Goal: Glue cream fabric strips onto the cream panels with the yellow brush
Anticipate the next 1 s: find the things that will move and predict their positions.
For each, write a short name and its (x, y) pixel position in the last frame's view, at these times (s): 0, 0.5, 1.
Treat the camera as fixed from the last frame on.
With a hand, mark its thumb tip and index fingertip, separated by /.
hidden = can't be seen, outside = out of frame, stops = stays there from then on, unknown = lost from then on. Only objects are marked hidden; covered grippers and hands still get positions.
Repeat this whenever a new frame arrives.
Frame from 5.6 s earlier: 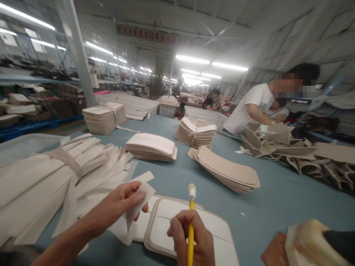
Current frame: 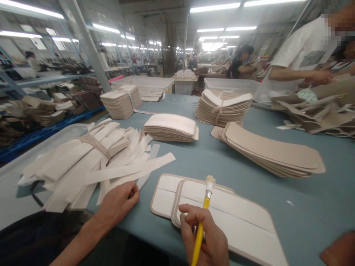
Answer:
yellow glue brush: (203, 220) (194, 225) hidden
thin translucent fabric strip: (144, 176) (124, 212) hidden
left hand: (136, 193)/(134, 198) (121, 210)/(116, 225) (111, 223)/(118, 236)
right hand: (186, 217)/(186, 225) (172, 232)/(176, 239) unknown

